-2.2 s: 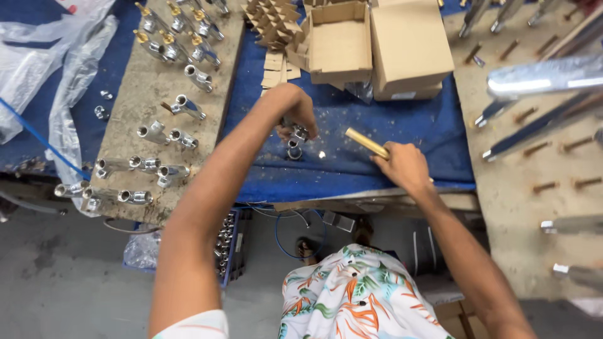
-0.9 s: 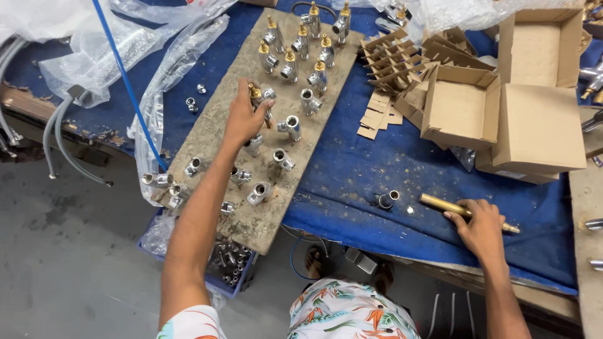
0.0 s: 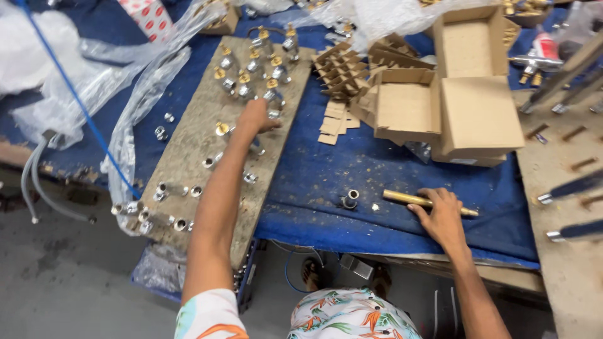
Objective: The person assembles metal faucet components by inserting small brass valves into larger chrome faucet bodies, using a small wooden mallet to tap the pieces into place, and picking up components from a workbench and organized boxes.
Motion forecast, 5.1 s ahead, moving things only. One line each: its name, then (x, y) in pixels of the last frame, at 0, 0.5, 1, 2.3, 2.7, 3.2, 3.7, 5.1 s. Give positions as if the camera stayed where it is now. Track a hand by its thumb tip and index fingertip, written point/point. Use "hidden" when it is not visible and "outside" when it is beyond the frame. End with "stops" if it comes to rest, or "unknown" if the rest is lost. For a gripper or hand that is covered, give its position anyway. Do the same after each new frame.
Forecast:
chrome faucet body: (271, 115) (271, 177) (323, 242) (300, 252) (291, 255) (317, 235) (348, 219) (358, 214)
small brass valve: hidden hidden hidden hidden hidden hidden (448, 183) (389, 228)
cardboard box lid: (481, 113) (481, 113) (481, 113) (513, 65) (412, 44) (355, 107) stops
left hand: (281, 124)/(267, 108) (252, 162)/(271, 174) (325, 247)/(318, 238) (303, 253)/(298, 241) (286, 255)/(285, 243) (302, 237)/(313, 221) (338, 219)/(351, 204) (364, 225)/(345, 193)
right hand: (411, 206)/(421, 192) (419, 214)/(422, 200) (413, 124)/(403, 120) (479, 80)/(556, 47) (400, 43)/(445, 10) (460, 113)/(465, 113) (460, 180)/(455, 168) (381, 233)/(389, 221)

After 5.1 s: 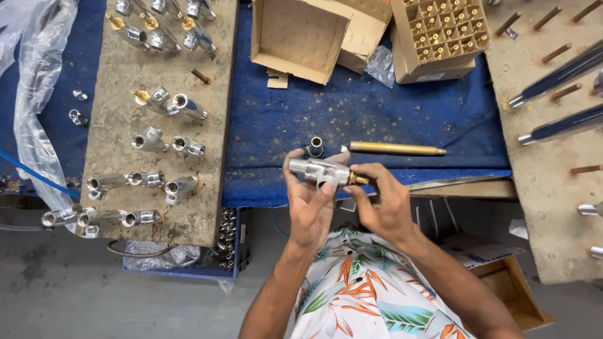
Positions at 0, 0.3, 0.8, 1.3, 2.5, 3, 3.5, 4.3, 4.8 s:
brass rod tool: (398, 149) (398, 149) (401, 143) (405, 148) (363, 150) (378, 148) (378, 144) (378, 146) (409, 122)
chrome faucet body: (319, 171) (304, 152) (326, 136) (331, 140) (312, 137) hidden hidden hidden (325, 118)
small brass valve: (357, 178) (336, 161) hidden hidden hidden hidden hidden hidden hidden
left hand: (328, 183)/(303, 149) (328, 159)/(286, 125) (346, 149)/(322, 110) (348, 153)/(326, 118) (324, 92)/(317, 103) (359, 85)/(356, 82) (352, 85)/(346, 61) (373, 93)/(342, 95) (320, 130)/(319, 118)
right hand: (349, 186)/(357, 170) (365, 150)/(359, 170) (386, 147)/(396, 139) (399, 152)/(408, 161) (351, 147)/(360, 148) (363, 149)/(376, 146) (373, 150)/(382, 147) (368, 153)/(382, 148) (395, 127)/(408, 121)

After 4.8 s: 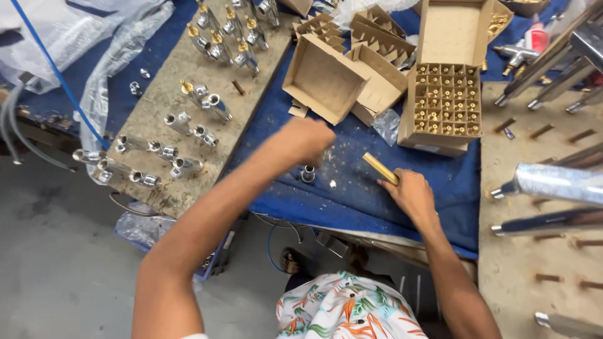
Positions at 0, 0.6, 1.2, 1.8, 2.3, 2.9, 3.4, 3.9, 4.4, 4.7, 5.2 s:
chrome faucet body: (318, 151) (213, 63) (228, 83) (233, 81) stops
chrome faucet body: (217, 105) (217, 105) (217, 105) (204, 97) (269, 218) (261, 212) (287, 195) (293, 195) (273, 168) (262, 177) (273, 197)
small brass valve: hidden (204, 48) (227, 76) (228, 71) stops
small brass valve: hidden hidden hidden hidden hidden (451, 76) (343, 190) (349, 196) (355, 197) (334, 185) (325, 192)
left hand: (311, 159)/(313, 149) (228, 60)/(202, 34) (237, 95)/(222, 76) (214, 107)/(203, 98) (260, 210)/(272, 207) (252, 207)/(259, 204) (290, 198)/(283, 189) (296, 198)/(294, 187) (266, 173)/(273, 159) (248, 178)/(275, 163) (283, 212)/(273, 192)
right hand: (380, 181)/(395, 180) (386, 174)/(398, 166) (382, 174)/(394, 167) (391, 174)/(403, 161) (418, 96)/(418, 84) (461, 83)/(458, 87) (343, 194)/(344, 179) (346, 205)/(348, 188) (356, 204)/(359, 188) (334, 192)/(338, 174) (298, 203)/(285, 190)

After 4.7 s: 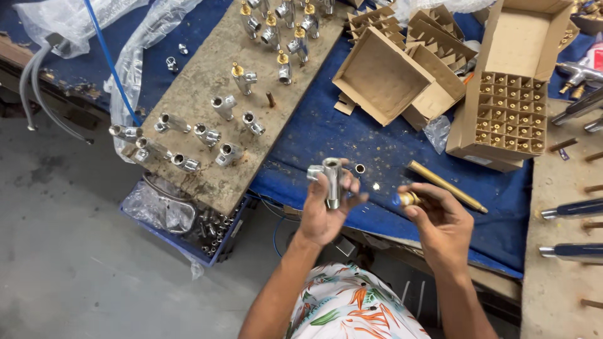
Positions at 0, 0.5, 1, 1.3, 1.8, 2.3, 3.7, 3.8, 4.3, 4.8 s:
brass rod tool: (448, 186) (448, 186) (448, 186) (448, 186) (458, 193) (454, 210) (416, 210) stops
chrome faucet body: (331, 181) (347, 204) (357, 209) (350, 175) (382, 159) (389, 172) hidden hidden hidden hidden
small brass valve: (407, 199) (400, 206) (393, 214) (383, 191) hidden hidden hidden hidden hidden hidden
left hand: (323, 181)/(346, 168) (363, 222)/(348, 199) (370, 219)/(363, 206) (366, 189)/(361, 174) (384, 171)/(381, 154) (385, 185)/(393, 166) (429, 166)/(412, 156) (426, 167)/(412, 154) (418, 147)/(417, 127) (419, 148)/(411, 145)
right hand: (407, 207)/(413, 188) (379, 215)/(374, 201) (388, 225)/(395, 213) (401, 185)/(399, 203) (453, 194)/(463, 197) (454, 211)/(447, 213) (396, 202)/(408, 204) (402, 207)/(412, 208) (408, 208)/(416, 208) (403, 211)/(412, 209)

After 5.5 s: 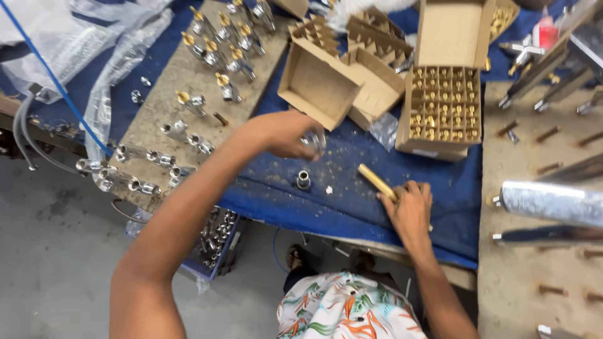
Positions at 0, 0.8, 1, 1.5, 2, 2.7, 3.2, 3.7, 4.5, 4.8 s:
brass rod tool: (393, 196) (391, 188) (391, 189) (383, 185) (386, 194) stops
chrome faucet body: (312, 142) (210, 96) (211, 109) stops
chrome faucet body: (200, 144) (200, 144) (200, 144) (183, 129) (272, 239) (313, 193) (302, 186) (285, 184) (296, 192) (287, 188)
small brass valve: hidden (211, 85) (218, 104) (206, 101) stops
small brass valve: hidden hidden hidden hidden hidden hidden (448, 127) (363, 207) (330, 207) (316, 203)
left hand: (311, 154)/(313, 137) (227, 107)/(214, 89) (228, 115)/(216, 96) (196, 136)/(189, 120) (257, 213)/(277, 222) (305, 181)/(313, 186) (287, 179)/(311, 166) (290, 182)/(292, 171) (306, 197)/(298, 175) (302, 190)/(289, 170)
right hand: (380, 196)/(393, 190) (383, 189)/(397, 178) (382, 188)/(397, 176) (378, 183)/(390, 169) (424, 116)/(429, 108) (422, 113)/(428, 112) (456, 131)/(453, 120) (357, 216)/(366, 200) (323, 203)/(331, 202) (339, 197)/(327, 218)

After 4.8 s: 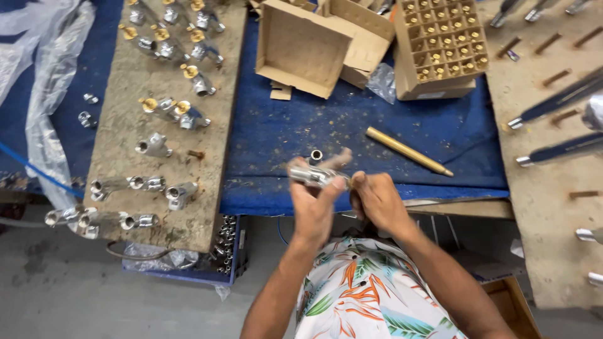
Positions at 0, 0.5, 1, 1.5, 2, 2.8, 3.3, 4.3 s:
brass rod tool: (408, 152) (413, 146) (402, 165) (368, 170) (368, 169) (380, 171) (410, 161) (407, 172)
chrome faucet body: (316, 176) (309, 138) (323, 141) (313, 141) (310, 145) (319, 145) hidden hidden
left hand: (335, 174)/(309, 156) (336, 142)/(311, 124) (339, 147)/(319, 129) (324, 146)/(316, 128) (326, 153)/(322, 143) (340, 162)/(335, 154) (400, 110)/(379, 110) (386, 117)/(366, 92)
right hand: (367, 168)/(357, 192) (392, 146)/(403, 136) (399, 158)/(393, 165) (358, 162)/(361, 174) (361, 165)/(359, 160) (372, 173)/(381, 167) (392, 167)/(415, 164) (401, 177)/(412, 175)

